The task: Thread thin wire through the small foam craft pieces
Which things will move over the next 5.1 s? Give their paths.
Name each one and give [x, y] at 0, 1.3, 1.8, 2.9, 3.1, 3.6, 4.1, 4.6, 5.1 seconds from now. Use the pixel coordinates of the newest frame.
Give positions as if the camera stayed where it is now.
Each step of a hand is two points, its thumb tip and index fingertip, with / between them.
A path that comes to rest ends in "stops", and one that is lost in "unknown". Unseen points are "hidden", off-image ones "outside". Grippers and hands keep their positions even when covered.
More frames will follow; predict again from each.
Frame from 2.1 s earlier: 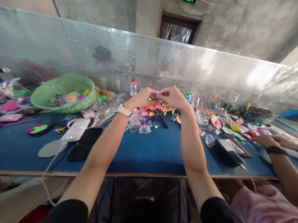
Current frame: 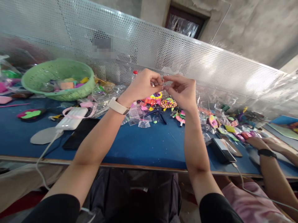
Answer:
left hand: [167, 89]/[161, 88] [166, 85]/[161, 87] [165, 85]/[160, 88] [160, 89]/[159, 91] [161, 90]/[159, 92] [163, 92]/[161, 96] [165, 89]/[161, 92] [167, 88]/[161, 89] [168, 88]/[163, 90]
right hand: [163, 84]/[160, 79] [167, 82]/[158, 79] [165, 84]/[161, 77] [156, 89]/[158, 84] [155, 93]/[159, 89] [160, 88]/[166, 92] [166, 85]/[161, 87] [165, 87]/[160, 83] [164, 84]/[162, 84]

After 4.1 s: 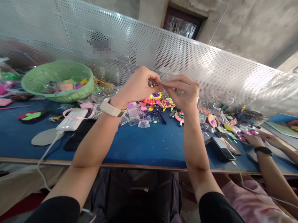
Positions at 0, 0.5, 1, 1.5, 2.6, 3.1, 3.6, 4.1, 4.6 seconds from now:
thin metal wire: [162, 85] [164, 84] [164, 85] [165, 86] [166, 87] [167, 86] [169, 85] [170, 84] [170, 88]
left hand: [164, 89]/[160, 92] [166, 87]/[161, 89] [167, 88]/[162, 90] [166, 90]/[163, 91] [170, 89]/[163, 91] [168, 88]/[163, 90] [170, 86]/[168, 86] [171, 86]/[169, 85] [173, 91]/[169, 90]
right hand: [165, 85]/[160, 87] [164, 87]/[159, 83] [163, 84]/[161, 84] [163, 86]/[163, 79] [161, 94]/[166, 77] [163, 88]/[165, 82] [167, 86]/[169, 81] [168, 86]/[170, 81] [167, 90]/[168, 82]

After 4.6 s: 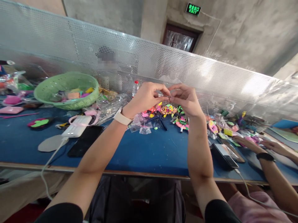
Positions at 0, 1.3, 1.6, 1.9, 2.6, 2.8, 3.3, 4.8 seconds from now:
thin metal wire: [169, 97] [170, 90] [172, 89] [173, 88] [170, 91] stops
left hand: [173, 99]/[169, 98] [174, 91]/[172, 85] [175, 91]/[175, 86] [174, 92]/[174, 86] [173, 93]/[168, 96] [173, 94]/[169, 96] [174, 91]/[168, 95] [170, 92]/[166, 97]
right hand: [166, 99]/[167, 91] [168, 93]/[169, 93] [174, 89]/[173, 93] [174, 87]/[172, 89] [171, 88]/[170, 91] [171, 88]/[170, 88] [171, 91]/[164, 88] [169, 91]/[170, 78]

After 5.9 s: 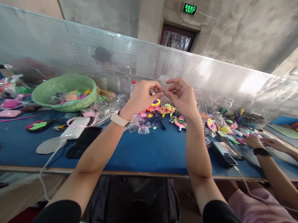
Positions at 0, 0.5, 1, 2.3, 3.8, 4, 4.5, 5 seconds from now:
thin metal wire: [164, 92] [164, 93] [156, 90] [162, 79] [160, 88] stops
left hand: [168, 93]/[162, 95] [168, 94]/[162, 98] [154, 68]/[151, 78] [158, 81]/[154, 65] [160, 91]/[159, 94] stops
right hand: [163, 92]/[164, 83] [162, 93]/[162, 84] [163, 88]/[161, 85] [170, 80]/[163, 84] [163, 89]/[159, 88] stops

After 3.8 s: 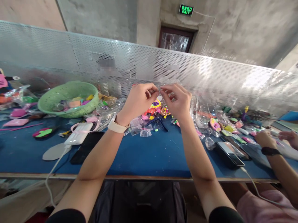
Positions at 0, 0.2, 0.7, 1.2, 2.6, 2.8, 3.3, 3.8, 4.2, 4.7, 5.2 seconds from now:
thin metal wire: [159, 90] [160, 91] [159, 91] [159, 91] [156, 97] [155, 95] [154, 95] [160, 96] [158, 93] stops
left hand: [159, 93]/[159, 97] [161, 93]/[159, 98] [160, 93]/[159, 98] [160, 93]/[159, 98] [156, 99]/[155, 101] [153, 99]/[153, 101] [152, 97]/[153, 100] [158, 97]/[156, 103] [156, 94]/[156, 97] stops
right hand: [162, 91]/[158, 91] [163, 93]/[157, 90] [160, 93]/[156, 90] [162, 92]/[156, 91] [157, 99]/[154, 100] [156, 100]/[152, 100] [156, 97]/[151, 98] [159, 98]/[159, 100] [158, 93]/[157, 92] [158, 93]/[155, 94] [159, 92]/[155, 94]

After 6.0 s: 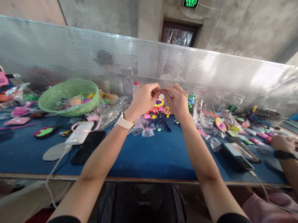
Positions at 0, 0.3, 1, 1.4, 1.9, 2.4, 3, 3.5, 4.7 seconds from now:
thin metal wire: [161, 90] [161, 91] [161, 90] [162, 90] [164, 91] [164, 96] [164, 92] stops
right hand: [162, 91]/[158, 92] [162, 91]/[158, 92] [163, 90]/[159, 93] [163, 91]/[160, 95] [163, 93]/[163, 95] [159, 98]/[162, 101] [164, 90]/[167, 96] [163, 92]/[164, 96] [163, 94]/[163, 98]

